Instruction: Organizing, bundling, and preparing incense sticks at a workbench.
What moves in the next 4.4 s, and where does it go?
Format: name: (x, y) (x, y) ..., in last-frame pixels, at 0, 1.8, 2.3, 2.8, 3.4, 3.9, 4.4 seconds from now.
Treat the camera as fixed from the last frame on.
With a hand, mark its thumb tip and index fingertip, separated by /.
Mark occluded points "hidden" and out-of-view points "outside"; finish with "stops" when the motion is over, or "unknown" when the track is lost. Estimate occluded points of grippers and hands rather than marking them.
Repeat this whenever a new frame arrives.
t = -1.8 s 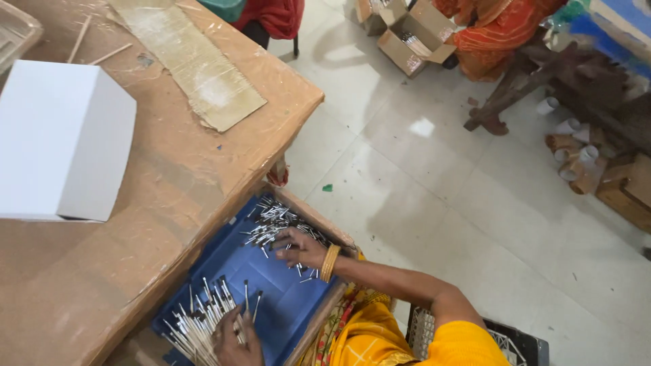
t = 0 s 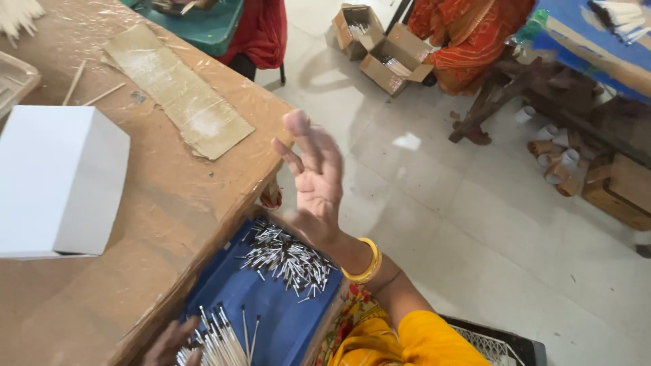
large bundle of plain wooden sticks: hidden outside outside outside outside (128, 154) (125, 149)
right hand: (308, 229)/(334, 129) outside outside outside outside (120, 178)/(116, 147) (137, 188)/(134, 155)

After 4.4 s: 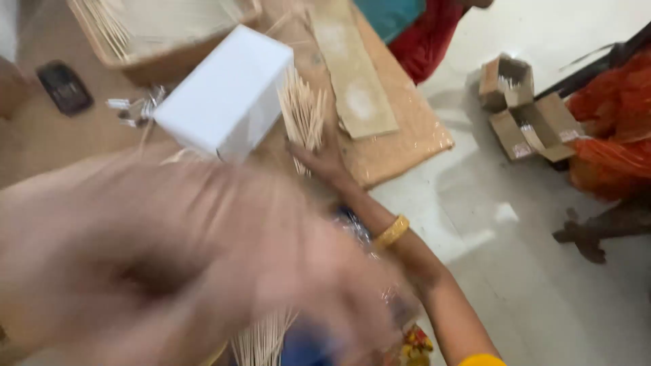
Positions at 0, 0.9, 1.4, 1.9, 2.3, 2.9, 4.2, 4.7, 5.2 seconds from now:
large bundle of plain wooden sticks: (303, 120) (311, 171) (328, 315) (306, 347) outside outside (306, 344) (305, 344) (305, 338)
right hand: (293, 155)/(305, 128) (301, 211)/(297, 191) (336, 344)/(326, 331) outside (320, 357)/(308, 357) outside (334, 330)/(326, 325) (327, 333)/(322, 327) (338, 348)/(325, 351)

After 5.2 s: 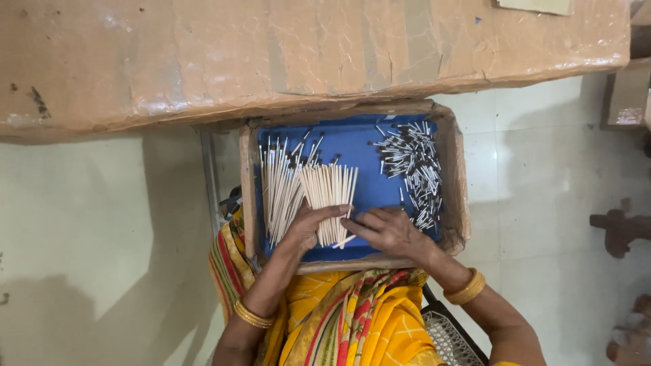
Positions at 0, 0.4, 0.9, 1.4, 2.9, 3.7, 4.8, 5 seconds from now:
large bundle of plain wooden sticks: (331, 204) (335, 210) (333, 207) (331, 210) (334, 212) (331, 213) (323, 227) (321, 226)
small bundle of plain wooden sticks: (348, 240) (377, 204) (363, 247) (385, 206) (385, 205) (371, 215) (469, 173) (488, 176)
left hand: (343, 211)/(344, 201) (352, 216)/(346, 195) (348, 213)/(346, 197) (350, 219)/(349, 202) (351, 216)/(351, 200) (345, 218)/(341, 200) (340, 230)/(328, 216) (340, 229)/(331, 215)
right hand: (360, 224)/(347, 220) (369, 199)/(365, 202) (364, 232)/(352, 218) (373, 212)/(369, 206) (381, 191)/(376, 204) (365, 219)/(361, 210) (453, 170)/(434, 177) (474, 182)/(453, 187)

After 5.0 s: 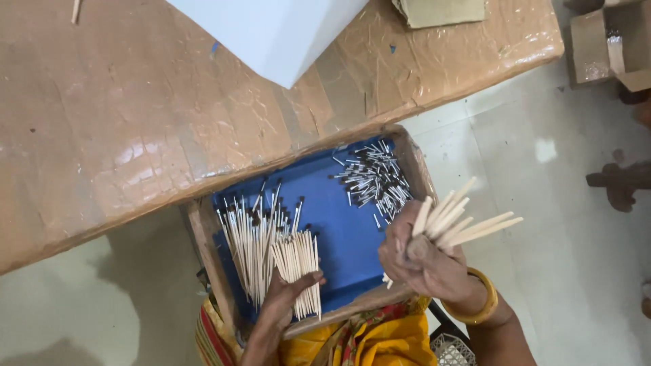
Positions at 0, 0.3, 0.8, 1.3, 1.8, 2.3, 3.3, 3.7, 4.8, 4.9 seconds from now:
large bundle of plain wooden sticks: (299, 272) (299, 276) (298, 275) (297, 270) (305, 263) (305, 257) (305, 257) (310, 263) (310, 266) (310, 259)
small bundle of plain wooden sticks: (435, 232) (470, 232) (562, 255) (394, 220) (371, 240) (369, 238) (361, 238) (361, 251) (475, 258) (536, 314)
left hand: (318, 274)/(308, 258) (316, 277)/(294, 264) (316, 276)/(309, 262) (315, 270)/(308, 258) (323, 263)/(314, 249) (322, 256)/(311, 243) (322, 256)/(315, 244) (327, 263)/(319, 248) stops
right hand: (422, 242)/(404, 245) (462, 245)/(439, 260) (534, 280)/(495, 280) (386, 212)/(368, 217) (360, 232)/(352, 238) (358, 231)/(349, 238) (349, 234)/(341, 242) (348, 245)/(343, 254) (415, 234)/(458, 249) (445, 243)/(612, 207)

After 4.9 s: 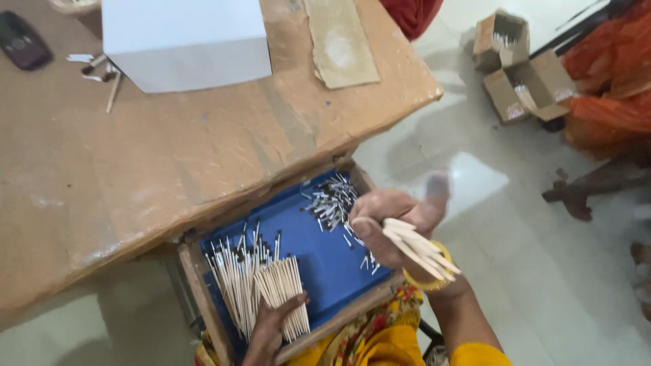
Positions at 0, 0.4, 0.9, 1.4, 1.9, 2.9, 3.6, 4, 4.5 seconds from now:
large bundle of plain wooden sticks: (284, 297) (277, 303) (269, 300) (274, 298) (273, 298) (289, 299) stops
small bundle of plain wooden sticks: (412, 246) (338, 249) (316, 319) (317, 315) (320, 313) (324, 279) (330, 270) (324, 273) (332, 279)
left hand: (301, 300)/(291, 289) (292, 303)/(284, 288) (282, 301)/(277, 286) (287, 301)/(284, 287) (288, 299)/(281, 283) (306, 302)/(299, 285) (303, 298)/(299, 281) (306, 299)/(297, 283) (296, 298)/(289, 280)
right hand: (353, 219)/(419, 163) (317, 260)/(311, 254) (306, 318)/(282, 312) (309, 313)/(287, 312) (310, 308)/(292, 306) (305, 288)/(309, 290) (316, 268)/(314, 272) (308, 285)/(308, 282) (324, 280)/(324, 281)

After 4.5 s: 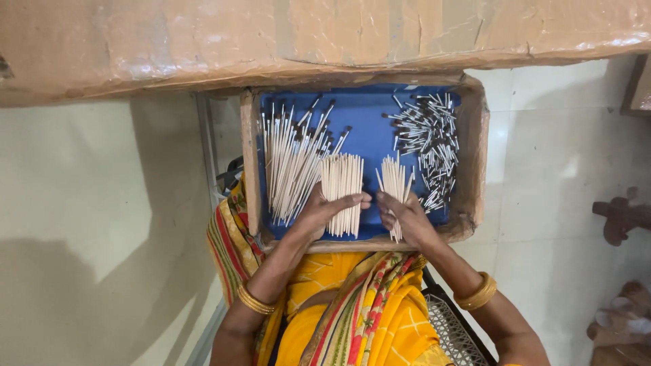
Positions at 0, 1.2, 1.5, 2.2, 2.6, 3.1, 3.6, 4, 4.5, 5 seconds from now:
large bundle of plain wooden sticks: (343, 194) (333, 197) (330, 198) (335, 202) (334, 205) stops
small bundle of plain wooden sticks: (395, 196) (366, 233) (365, 234) (400, 193) (391, 193) (384, 204) (390, 194) (383, 201) (370, 235) (393, 196)
left hand: (356, 199)/(351, 178) (345, 203)/(343, 185) (348, 202)/(343, 185) (352, 204)/(322, 185) (354, 207)/(338, 187) (352, 206)/(348, 194) (355, 209)/(349, 191) (359, 215)/(349, 197) (352, 206)/(349, 194) (355, 210)/(352, 195)
right hand: (386, 194)/(385, 195) (359, 233)/(349, 209) (364, 237)/(349, 215) (385, 187)/(382, 188) (373, 194)/(369, 196) (361, 219)/(367, 204) (373, 194)/(373, 193) (364, 202)/(365, 201) (355, 237)/(352, 216) (380, 194)/(376, 194)

